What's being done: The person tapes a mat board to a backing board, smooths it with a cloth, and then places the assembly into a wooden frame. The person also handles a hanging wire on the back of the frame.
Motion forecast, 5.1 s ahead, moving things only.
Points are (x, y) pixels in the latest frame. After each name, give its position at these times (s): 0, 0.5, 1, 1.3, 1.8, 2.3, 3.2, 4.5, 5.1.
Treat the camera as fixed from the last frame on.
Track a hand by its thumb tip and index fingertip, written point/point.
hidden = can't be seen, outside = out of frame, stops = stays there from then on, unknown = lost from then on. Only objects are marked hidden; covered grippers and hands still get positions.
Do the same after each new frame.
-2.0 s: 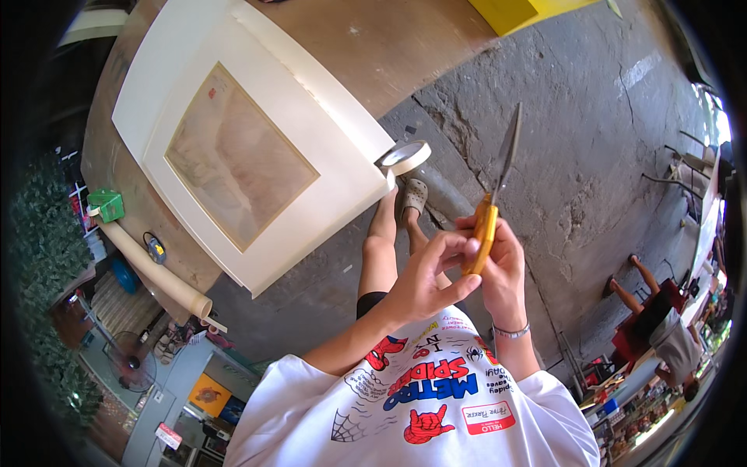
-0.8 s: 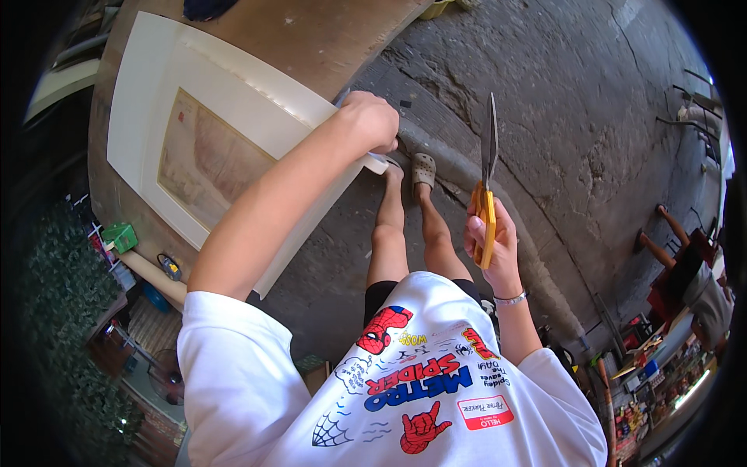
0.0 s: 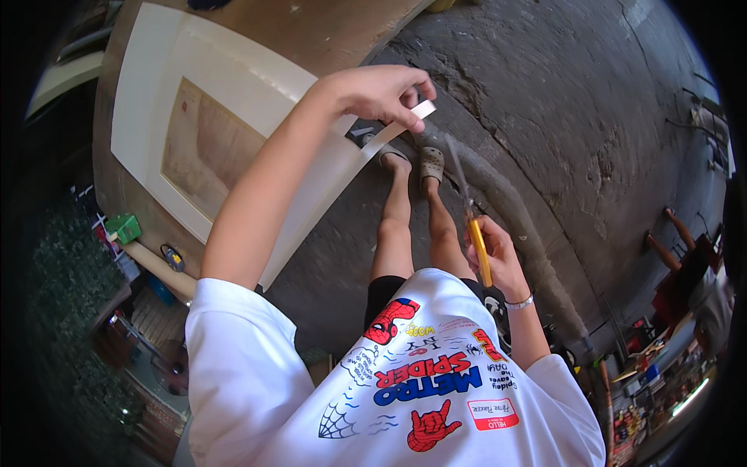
yellow-handled scissors: (469, 210) (431, 204) (427, 205) (422, 197) (423, 196) (425, 193) (425, 192) (402, 44) (342, 70)
roll of masking tape: (418, 110) (415, 103) (412, 103) (412, 101) (413, 101) (414, 101) (415, 100) (298, 23) (269, 39)
painting in a cream mat board: (214, 154) (214, 154) (214, 154) (214, 154) (214, 154) (214, 154) (214, 154) (214, 154) (232, 168)
left hand: (419, 132)/(429, 100) (419, 121)/(443, 89) (426, 121)/(445, 88) (427, 120)/(445, 85) (427, 119)/(446, 86) (428, 119)/(446, 85) (428, 117)/(445, 86) (303, 39)/(299, 21) (261, 270)/(257, 271)
right hand: (461, 249)/(467, 239) (441, 245)/(455, 228) (442, 246)/(457, 231) (440, 233)/(457, 226) (441, 231)/(459, 224) (444, 233)/(459, 223) (444, 227)/(464, 221) (442, 75)/(458, 61) (381, 139)/(375, 130)

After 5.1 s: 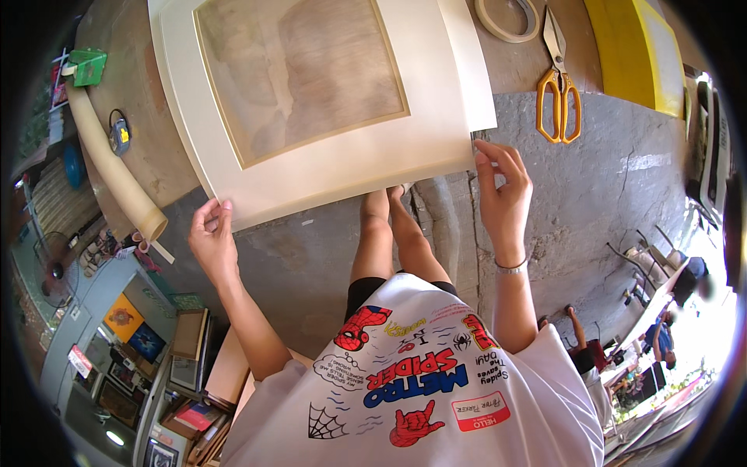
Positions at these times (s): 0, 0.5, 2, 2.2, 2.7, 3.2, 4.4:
painting in a cream mat board: (303, 64) (308, 64) (309, 54) (308, 53) (308, 50) (326, 44) (306, 53)
left hand: (225, 201)/(216, 199) (227, 203)/(219, 199) (335, 99)/(344, 63) (331, 98)/(342, 63) (336, 97)/(346, 63) (349, 106)/(358, 66) (334, 125)/(343, 81)
right hand: (483, 154)/(480, 142) (474, 152)/(476, 143) (477, 158)/(488, 167) (477, 151)/(487, 159) (315, 186)/(341, 185) (236, 249)/(248, 251) outside

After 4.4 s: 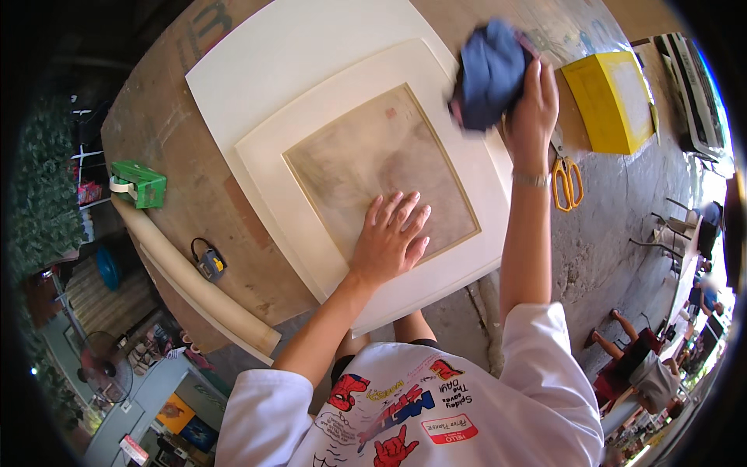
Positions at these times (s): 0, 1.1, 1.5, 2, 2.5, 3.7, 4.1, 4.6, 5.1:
painting in a cream mat board: (382, 179) (395, 190) (398, 195) (402, 197) (392, 196) (401, 192) (398, 190) (397, 195) (393, 200)
dark blue cloth: (490, 75) (471, 300) (499, 263) (533, 239) (531, 240) (513, 256) (488, 268) (329, 336) (456, 283)
left hand: (425, 239)/(428, 207) (430, 235)/(429, 195) (427, 240)/(427, 197) (320, 312)/(309, 300) (328, 316)/(325, 306) (402, 247)/(413, 220) stops
right hand: (530, 58)/(514, 51) (439, 301)/(449, 288) (488, 267)/(497, 249) (520, 230)/(526, 216) (524, 227)/(528, 215) (497, 262)/(508, 239) (471, 274)/(485, 252) (337, 345)/(336, 329) (437, 281)/(459, 265)

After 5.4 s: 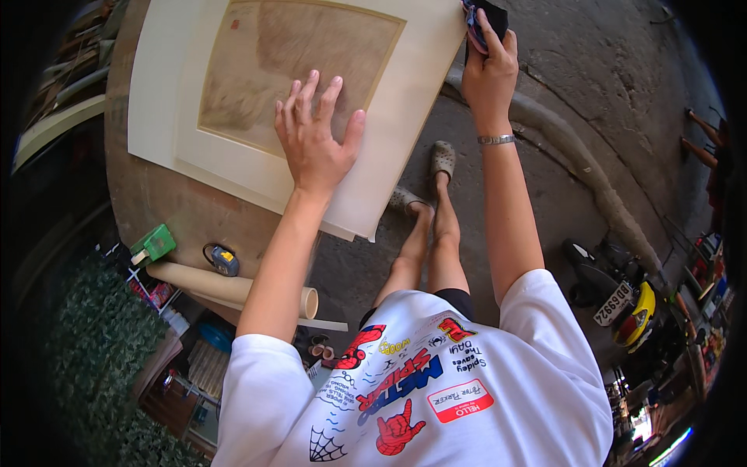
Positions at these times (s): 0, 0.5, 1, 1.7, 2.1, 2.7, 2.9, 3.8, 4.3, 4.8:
dark blue cloth: (486, 23) (492, 16) (472, 48) (409, 244) (431, 128) (484, 13) (455, 72) (398, 219) (386, 246) (454, 98)
right hand: (475, 45)/(477, 15) (469, 39)/(477, 13) (457, 59)/(462, 41) (399, 259)/(394, 231) (423, 128)/(431, 107) (479, 20)/(474, 39) (457, 62)/(454, 73) (387, 222)/(388, 210) (381, 234)/(376, 238) (449, 89)/(442, 90)

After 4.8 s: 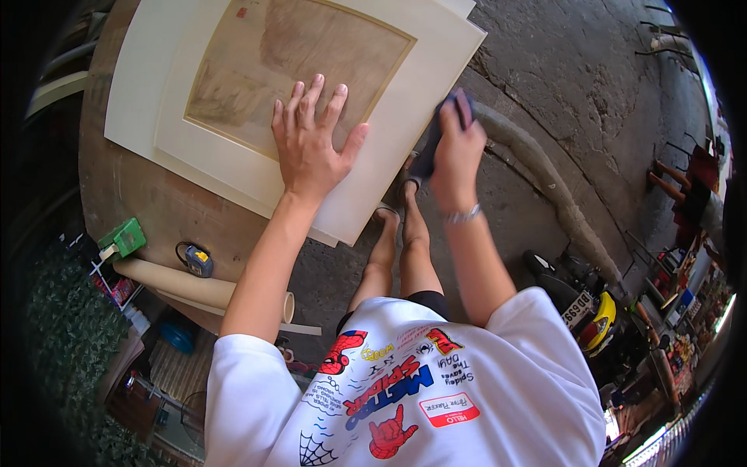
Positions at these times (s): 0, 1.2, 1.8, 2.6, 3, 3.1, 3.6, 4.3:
painting in a cream mat board: (299, 77) (286, 72) (286, 72) (316, 67) (304, 68) (306, 67) (293, 66) (331, 97)
dark blue cloth: (453, 119) (462, 194) outside outside stops
left hand: (363, 125)/(345, 87) (359, 154)/(341, 136) (353, 248)/(355, 239) (372, 246)/(367, 243) (431, 140)/(427, 138) (429, 136)/(426, 135) (380, 196)/(382, 194) (273, 194)/(263, 206)
right hand: (443, 107)/(435, 106) (452, 192)/(449, 187) outside (219, 26)/(207, 16) (212, 25)/(208, 15) (207, 25)/(208, 13) outside outside

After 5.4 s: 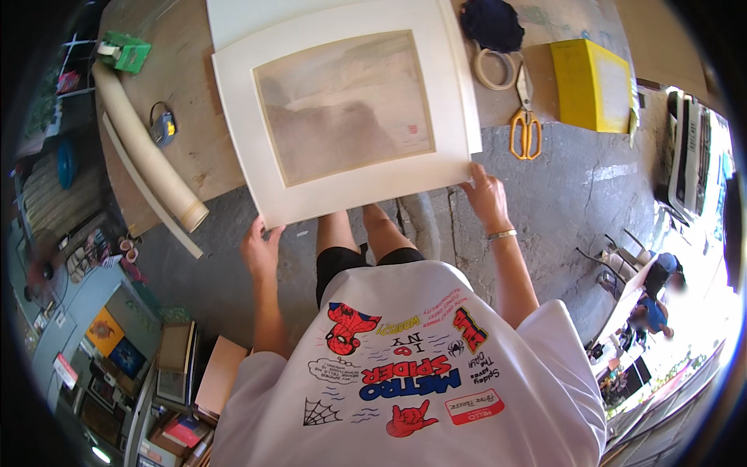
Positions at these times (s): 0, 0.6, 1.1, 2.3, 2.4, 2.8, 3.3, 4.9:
roll of masking tape: (495, 68) (498, 72) (399, 221) (515, 191) (515, 190) (514, 189) (513, 187) (500, 182)
left hand: (280, 226)/(265, 216) (279, 225)/(262, 219) (375, 211)/(369, 195) (263, 231)/(264, 233) (264, 231)/(265, 233) (264, 230)/(266, 233) (262, 228)/(265, 230) (326, 211)/(318, 216)
right hand: (459, 182)/(468, 167) (498, 92)/(499, 81) (428, 244)/(420, 234) (534, 195)/(542, 195) (534, 195)/(542, 194) (531, 195)/(540, 194) (529, 191)/(539, 189) (514, 183)/(522, 182)

